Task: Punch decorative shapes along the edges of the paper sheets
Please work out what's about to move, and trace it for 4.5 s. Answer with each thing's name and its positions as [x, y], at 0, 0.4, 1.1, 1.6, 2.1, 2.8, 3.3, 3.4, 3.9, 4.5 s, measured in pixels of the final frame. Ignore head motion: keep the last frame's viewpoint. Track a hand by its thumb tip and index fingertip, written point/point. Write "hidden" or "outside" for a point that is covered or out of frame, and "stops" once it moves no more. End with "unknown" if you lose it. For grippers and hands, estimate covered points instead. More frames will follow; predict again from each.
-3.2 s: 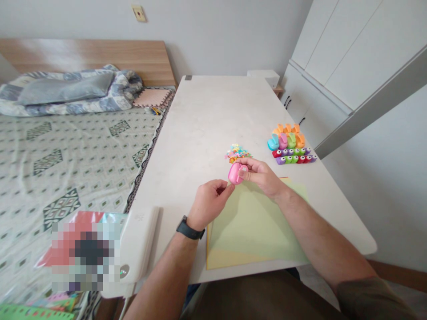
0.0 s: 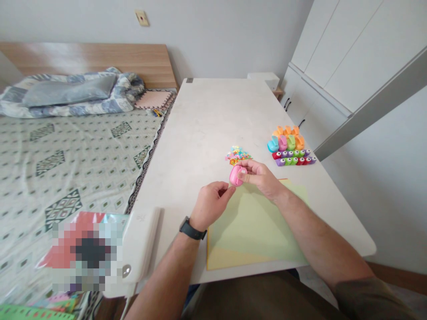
pink craft punch: [236, 176] [247, 161] [219, 150] [227, 155] [207, 161] [171, 150] [166, 150] stops
light green paper sheet: [260, 223] [260, 221] [261, 225] [268, 230] [268, 230] [262, 233] [260, 232] [260, 233] [268, 230] [275, 232]
left hand: [234, 188]/[230, 197] [233, 187]/[230, 197] [229, 189]/[225, 199] [235, 200]/[225, 209] [235, 205]/[226, 214] stops
right hand: [237, 175]/[235, 167] [251, 157]/[246, 157] [219, 148]/[219, 139] [225, 161]/[227, 146] [202, 157]/[210, 149] [168, 146]/[171, 146] [162, 144]/[167, 146] [164, 143]/[170, 144] [213, 169]/[213, 165] [245, 181]/[235, 181]

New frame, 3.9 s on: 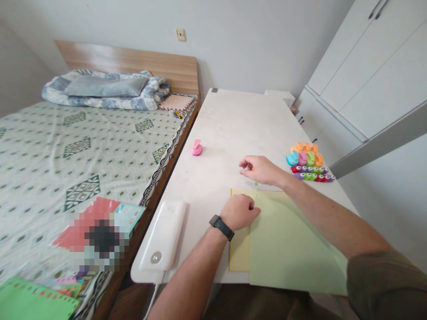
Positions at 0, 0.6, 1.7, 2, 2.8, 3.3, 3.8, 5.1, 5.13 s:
light green paper sheet: [294, 237] [300, 241] stops
right hand: [241, 172]/[240, 169] [267, 189]/[257, 187] [281, 180]/[273, 177] [283, 185]/[274, 186] [277, 180]/[266, 175] [286, 184]/[276, 178] [295, 188]/[283, 184] [285, 186]/[273, 183] [285, 187]/[273, 185]

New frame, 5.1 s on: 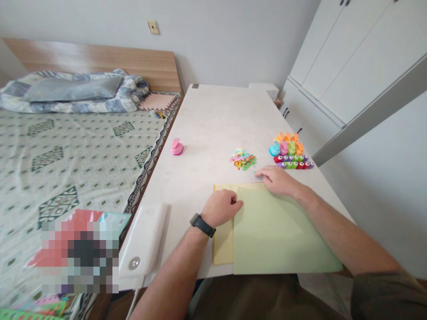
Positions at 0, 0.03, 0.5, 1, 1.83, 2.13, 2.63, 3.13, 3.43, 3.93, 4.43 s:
orange craft punch: [279, 139] [279, 139] [279, 139] [279, 139] [279, 139] [279, 139] [279, 139] [277, 136] [271, 129] [256, 171] [256, 173]
right hand: [266, 177]/[255, 176] [266, 178]/[255, 177] [254, 174]/[244, 172] [251, 173]/[240, 169] [258, 167]/[248, 161] [265, 161]/[257, 155] [287, 133]/[288, 134] [275, 132]/[279, 133] [274, 122]/[279, 125] [253, 164]/[250, 162] [253, 166]/[250, 165]

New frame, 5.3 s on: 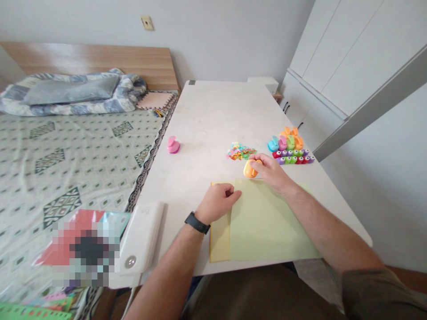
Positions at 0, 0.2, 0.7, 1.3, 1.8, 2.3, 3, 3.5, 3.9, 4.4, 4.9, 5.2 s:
orange craft punch: [251, 169] [251, 170] [246, 178] [248, 182] [250, 187] [252, 187] [252, 186] [251, 186] [251, 185] [250, 180] stops
right hand: [251, 162]/[248, 160] [251, 163]/[248, 162] [246, 170]/[244, 169] [248, 172]/[244, 175] stops

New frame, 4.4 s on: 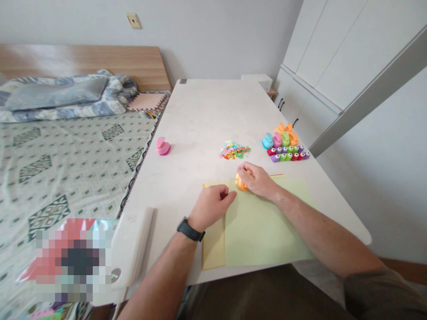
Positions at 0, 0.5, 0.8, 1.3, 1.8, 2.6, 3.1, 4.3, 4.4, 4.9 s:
orange craft punch: [242, 181] [241, 182] [242, 182] [241, 182] [243, 182] [250, 165] [246, 162] [172, 149] stops
light green paper sheet: [268, 219] [268, 220] [269, 219] [269, 219] [269, 219] [270, 220] [269, 222] [258, 226] [258, 225] [265, 226]
right hand: [239, 170]/[240, 176] [239, 170]/[240, 176] [240, 171]/[240, 176] [238, 171]/[240, 175] [239, 168]/[239, 176] [254, 153]/[250, 158] [247, 161]/[249, 157] [156, 143]/[170, 145] [161, 142]/[173, 145] [186, 144]/[192, 144]

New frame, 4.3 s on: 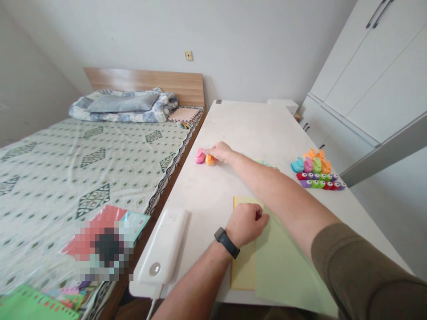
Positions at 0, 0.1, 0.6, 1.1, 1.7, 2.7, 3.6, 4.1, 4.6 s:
orange craft punch: [311, 154] [311, 154] [311, 154] [311, 154] [311, 154] [310, 154] [293, 163] [291, 189] [287, 190]
light green paper sheet: [295, 251] [294, 250] [303, 252] [316, 258] [315, 255] [317, 256] [315, 249] [311, 249] [309, 248]
right hand: [200, 152]/[209, 155] [203, 152]/[211, 155] [228, 157]/[231, 157] [274, 202]/[271, 196] [276, 183]/[275, 184] [309, 151]/[312, 151] [299, 163]/[302, 158] [298, 185]/[287, 179] [295, 185]/[284, 182]

